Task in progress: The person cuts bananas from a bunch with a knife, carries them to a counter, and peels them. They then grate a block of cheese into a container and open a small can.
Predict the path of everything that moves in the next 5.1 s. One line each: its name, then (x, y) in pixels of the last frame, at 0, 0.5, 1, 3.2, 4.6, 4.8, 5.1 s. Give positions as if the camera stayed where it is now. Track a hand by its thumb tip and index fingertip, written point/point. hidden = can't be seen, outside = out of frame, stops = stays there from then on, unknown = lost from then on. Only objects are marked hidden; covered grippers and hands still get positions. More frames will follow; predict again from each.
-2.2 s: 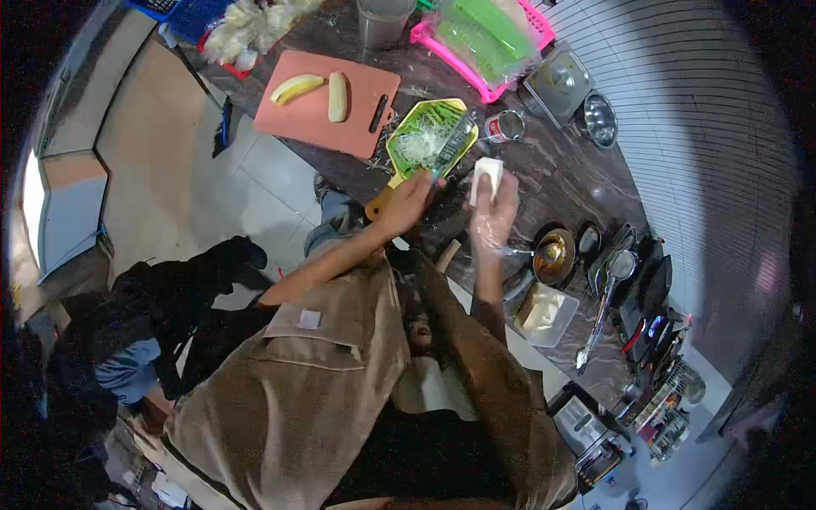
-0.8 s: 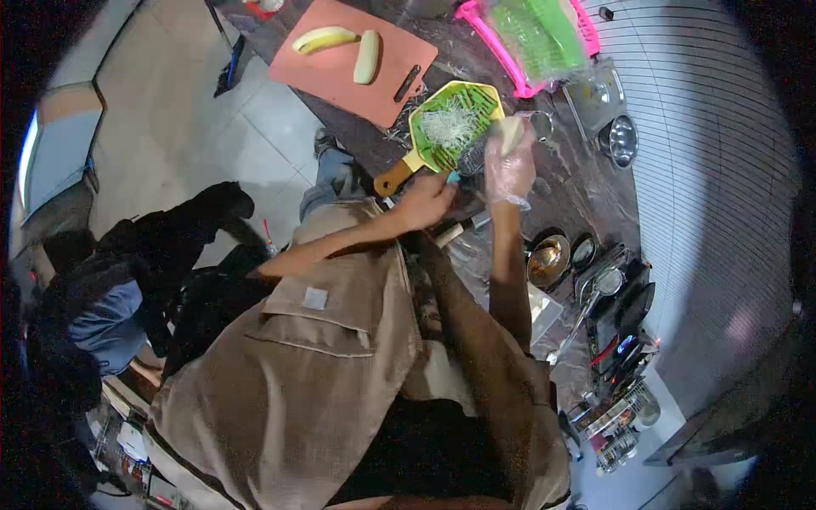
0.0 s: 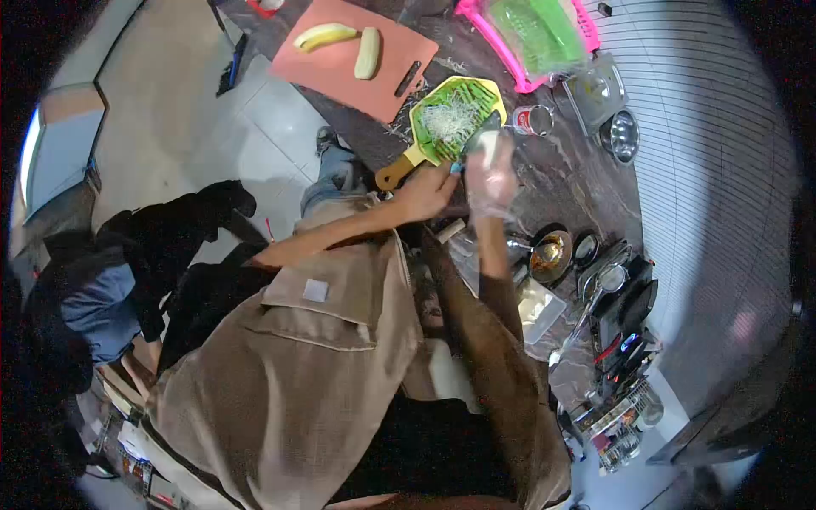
metal grater with light blue handle: (474, 143) (468, 147) (472, 154) (448, 141) (483, 132) stops
left hand: (456, 177)/(452, 170) (451, 179)/(449, 171) (456, 179)/(455, 168) (432, 166)/(430, 164) (472, 161)/(463, 157) (467, 156)/(459, 152) (467, 160)/(463, 157)
right hand: (475, 148)/(498, 133) (470, 144)/(497, 127) (473, 148)/(499, 133) (474, 120)/(468, 120) (500, 109)/(512, 108) (498, 103)/(511, 100) (492, 111)/(498, 111)

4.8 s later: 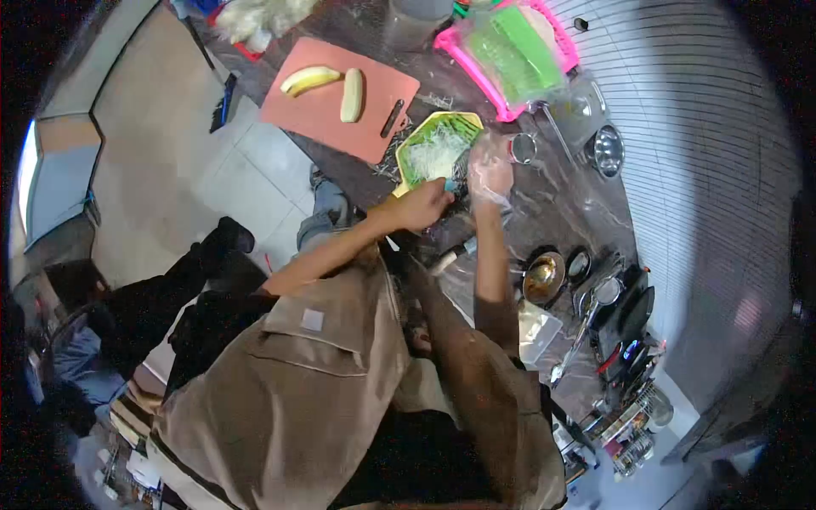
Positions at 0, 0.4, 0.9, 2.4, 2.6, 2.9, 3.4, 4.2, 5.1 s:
metal grater with light blue handle: (462, 166) (465, 167) (461, 155) (450, 167) (454, 175) (448, 182) (443, 168) (467, 179) (472, 65)
block of white cheese: hidden hidden hidden hidden hidden (457, 183) (462, 183) (470, 182) (489, 230)
left hand: (451, 195)/(444, 191) (453, 199)/(449, 195) (447, 181)/(443, 175) (437, 202)/(427, 200) (431, 216)/(425, 212) (432, 225)/(430, 218) (432, 220)/(427, 216) (460, 219)/(456, 209) (484, 97)/(486, 103)
right hand: (478, 140)/(492, 135) (473, 150)/(480, 147) (461, 145)/(475, 132) (462, 141)/(472, 145) (476, 148)/(479, 144) (442, 184)/(452, 181) (480, 157)/(487, 159) (470, 188)/(480, 178) (505, 249)/(493, 237)

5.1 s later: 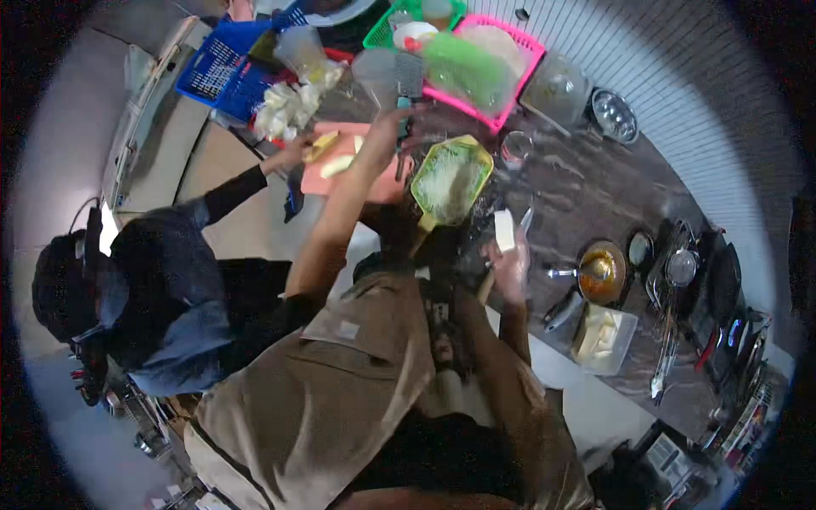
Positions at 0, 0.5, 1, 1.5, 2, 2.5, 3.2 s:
metal grater with light blue handle: (407, 92) (400, 23) (402, 38) stops
block of white cheese: (505, 229) (477, 196) (403, 20) (410, 31) stops
left hand: (408, 107)/(417, 112) (388, 33)/(385, 20) (376, 52)/(382, 37) (350, 50)/(349, 40) (318, 106)/(318, 95) (328, 86)/(328, 70) (274, 134)/(269, 120)
right hand: (511, 235)/(501, 230) (484, 183)/(477, 178) (385, 17)/(402, 11) (397, 27)/(400, 25) (432, 74)/(433, 80) (485, 219)/(494, 221) (507, 155)/(530, 150)

